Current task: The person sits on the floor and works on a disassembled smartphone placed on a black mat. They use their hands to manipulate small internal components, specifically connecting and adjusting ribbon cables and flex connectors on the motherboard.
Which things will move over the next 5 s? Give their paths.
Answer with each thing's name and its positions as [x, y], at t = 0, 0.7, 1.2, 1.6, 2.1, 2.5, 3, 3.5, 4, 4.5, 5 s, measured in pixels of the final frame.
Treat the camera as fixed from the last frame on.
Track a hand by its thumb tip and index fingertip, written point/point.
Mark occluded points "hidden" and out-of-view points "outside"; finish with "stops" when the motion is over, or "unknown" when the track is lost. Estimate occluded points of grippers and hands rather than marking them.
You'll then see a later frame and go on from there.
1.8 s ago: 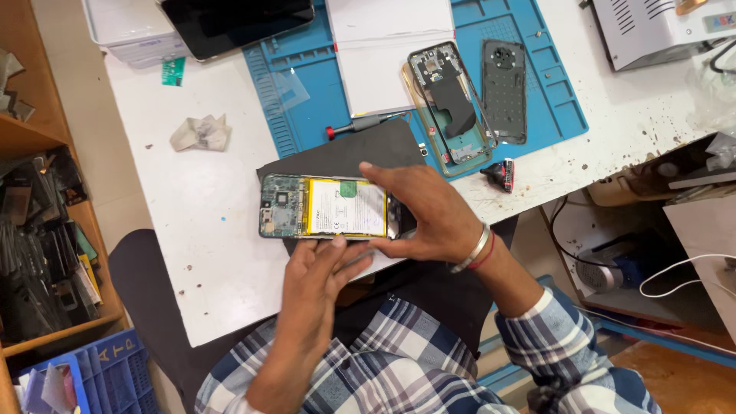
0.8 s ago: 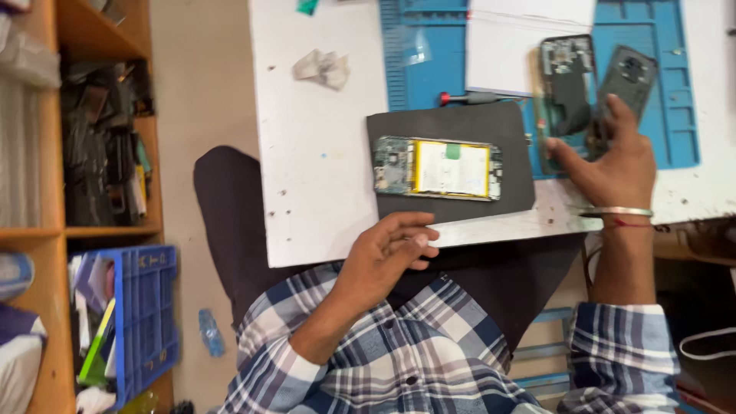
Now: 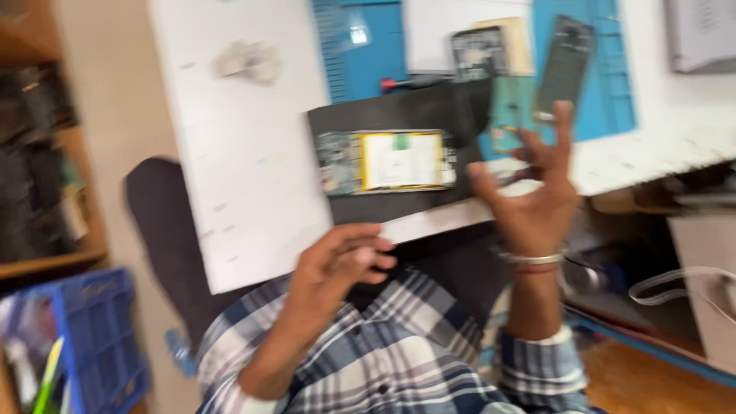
black phone midframe: [483, 106] [461, 107] [411, 31] [353, 30] [354, 53] stops
square silver-rimmed camera module: [472, 123] [472, 123] [472, 123] [437, 135] [385, 154] [367, 149] [361, 145] [357, 153] [358, 155] [355, 160] [350, 159]
left hand: [364, 249]/[378, 229] [429, 119]/[426, 133] [390, 18]/[401, 28] [342, 21]/[364, 29] [333, 128]/[327, 108] [349, 189]/[327, 158] [357, 194]/[334, 167] [355, 194]/[343, 167] [372, 212]/[350, 161] [373, 208]/[349, 170] [373, 203]/[350, 168]
right hand: [472, 171]/[561, 110] [458, 207]/[552, 128] [538, 128]/[542, 112] [515, 111]/[509, 106] [386, 163]/[381, 132] [361, 156]/[348, 126] [356, 155]/[348, 139] [353, 158]/[346, 145] [359, 156]/[352, 146] [379, 153]/[375, 137] [388, 153]/[382, 133]

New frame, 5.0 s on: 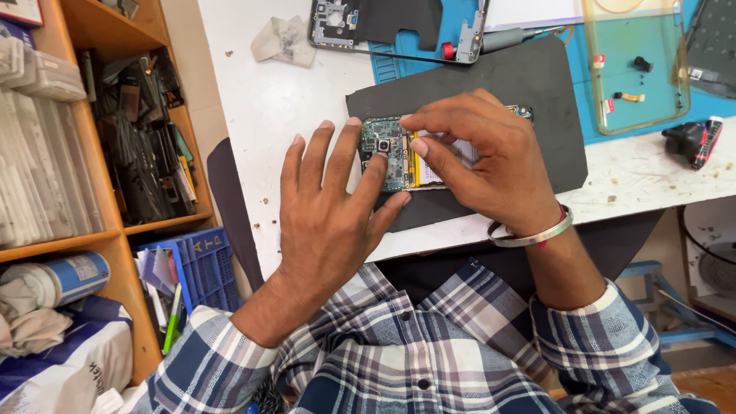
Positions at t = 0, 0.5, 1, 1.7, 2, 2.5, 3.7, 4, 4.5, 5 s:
tiny black camera module: [642, 64] [642, 64] [642, 64] [642, 64] [642, 64] hidden [407, 154] [402, 152] [373, 163] [351, 166]
left hand: [403, 198]/[377, 158] [410, 199]/[379, 156] [412, 194]/[377, 155] [382, 194]/[369, 141] [382, 200]/[372, 151] [381, 191]/[354, 147] [366, 176]/[356, 165] [368, 173]/[353, 165] [351, 175]/[341, 161] [347, 180]/[340, 167]
right hand: [418, 143]/[412, 120] [416, 142]/[412, 120] [415, 143]/[409, 120] [402, 160]/[371, 135] [474, 148]/[463, 115] [622, 77]/[632, 66] [385, 157]/[400, 129] [386, 149]/[400, 121] [469, 150]/[486, 128] [668, 108]/[682, 93]

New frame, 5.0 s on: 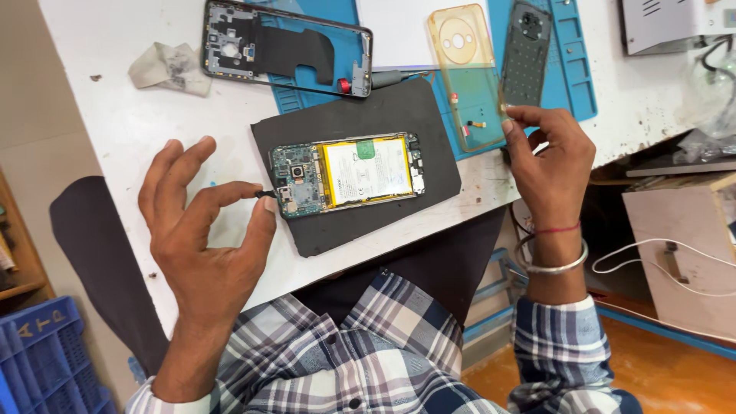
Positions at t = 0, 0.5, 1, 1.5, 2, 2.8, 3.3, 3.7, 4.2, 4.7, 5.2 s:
tiny black camera module: [265, 193] [261, 185] [264, 178] [270, 181] [275, 185] [316, 193] [289, 175] [291, 180] [292, 180] [286, 184] [286, 186]
left hand: [265, 207]/[257, 193] [268, 198]/[258, 189] [269, 194]/[260, 183] [277, 198]/[264, 187] [281, 199]/[266, 190] [281, 225]/[279, 198] [294, 236]/[274, 202] [294, 238]/[277, 204] [295, 239]/[278, 202] [291, 237]/[276, 203] [288, 231]/[279, 205]
right hand: [508, 122]/[515, 112] [403, 183]/[408, 180] [401, 182]/[408, 181] [399, 183]/[407, 183] [393, 185]/[400, 182] [319, 200]/[321, 185] [288, 180]/[289, 167] [289, 186]/[286, 178] [291, 184]/[291, 171] [287, 188]/[283, 177] [305, 190]/[283, 179]

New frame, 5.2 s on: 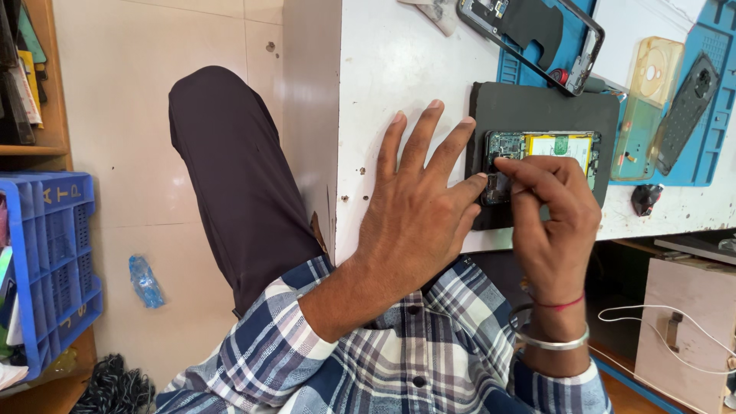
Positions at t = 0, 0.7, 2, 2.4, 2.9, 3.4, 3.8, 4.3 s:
opened smartphone with yellow-edged battery: [542, 163] [542, 163] [542, 163] [533, 167] [534, 168] [538, 178] stops
left hand: [479, 212]/[480, 184] [479, 212]/[475, 184] [485, 206]/[470, 153] [473, 198]/[475, 154] [473, 199]/[475, 154] [490, 208]/[489, 156] [493, 180]/[496, 160] [486, 178]/[483, 164]
right hand: [518, 180]/[503, 162] [498, 187]/[494, 164] [486, 199]/[496, 166] [483, 196]/[494, 161] [483, 195]/[491, 157] [527, 212]/[531, 172] [556, 209]/[560, 199] [546, 211]/[551, 201]

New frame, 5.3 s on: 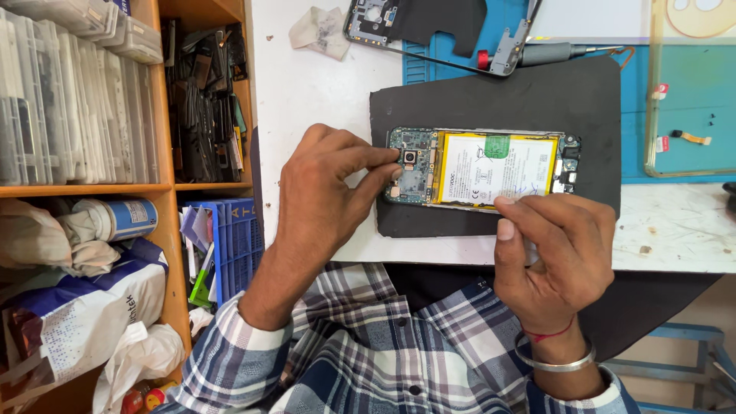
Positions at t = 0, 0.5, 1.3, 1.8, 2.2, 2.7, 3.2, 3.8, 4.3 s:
opened smartphone with yellow-edged battery: [483, 169] [483, 169] [490, 171] [499, 189] [498, 188] [504, 184] [505, 184] [507, 185] [496, 178]
left hand: [395, 171]/[391, 152] [399, 178]/[396, 157] [403, 186]/[398, 164] [401, 180]/[401, 160] [399, 174]/[400, 158] [399, 175]/[399, 159] [402, 175]/[403, 157] [424, 185]/[409, 161] [409, 169]/[393, 183]
right hand: [501, 214]/[504, 199] [501, 212]/[503, 199] [519, 223]/[572, 109] [524, 244]/[613, 143] [518, 241]/[617, 135] [522, 236]/[626, 126] [521, 239]/[621, 127] [522, 241]/[616, 128] [513, 233]/[601, 126]

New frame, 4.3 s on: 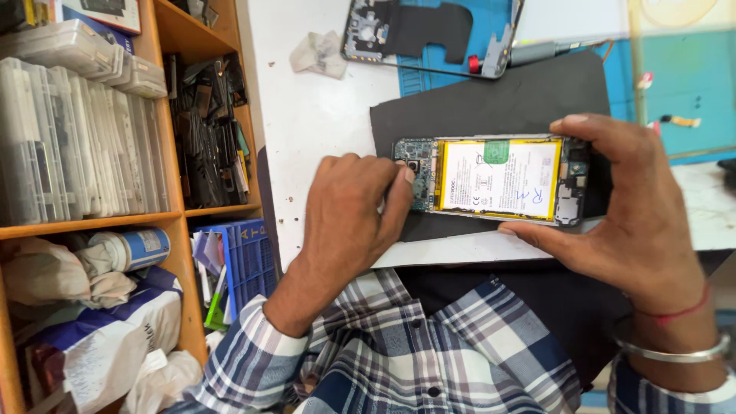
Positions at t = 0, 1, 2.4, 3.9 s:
opened smartphone with yellow-edged battery: [490, 178] [466, 165] stops
small orange flex cable: [681, 121] [681, 121] [482, 233] [419, 219]
left hand: [409, 175]/[396, 190] [407, 207]/[393, 159] [389, 205]/[368, 175] [405, 228]/[412, 224]
right hand: [511, 229]/[580, 124] [652, 136]/[693, 98] [489, 241]/[493, 237] [421, 237]/[427, 236]

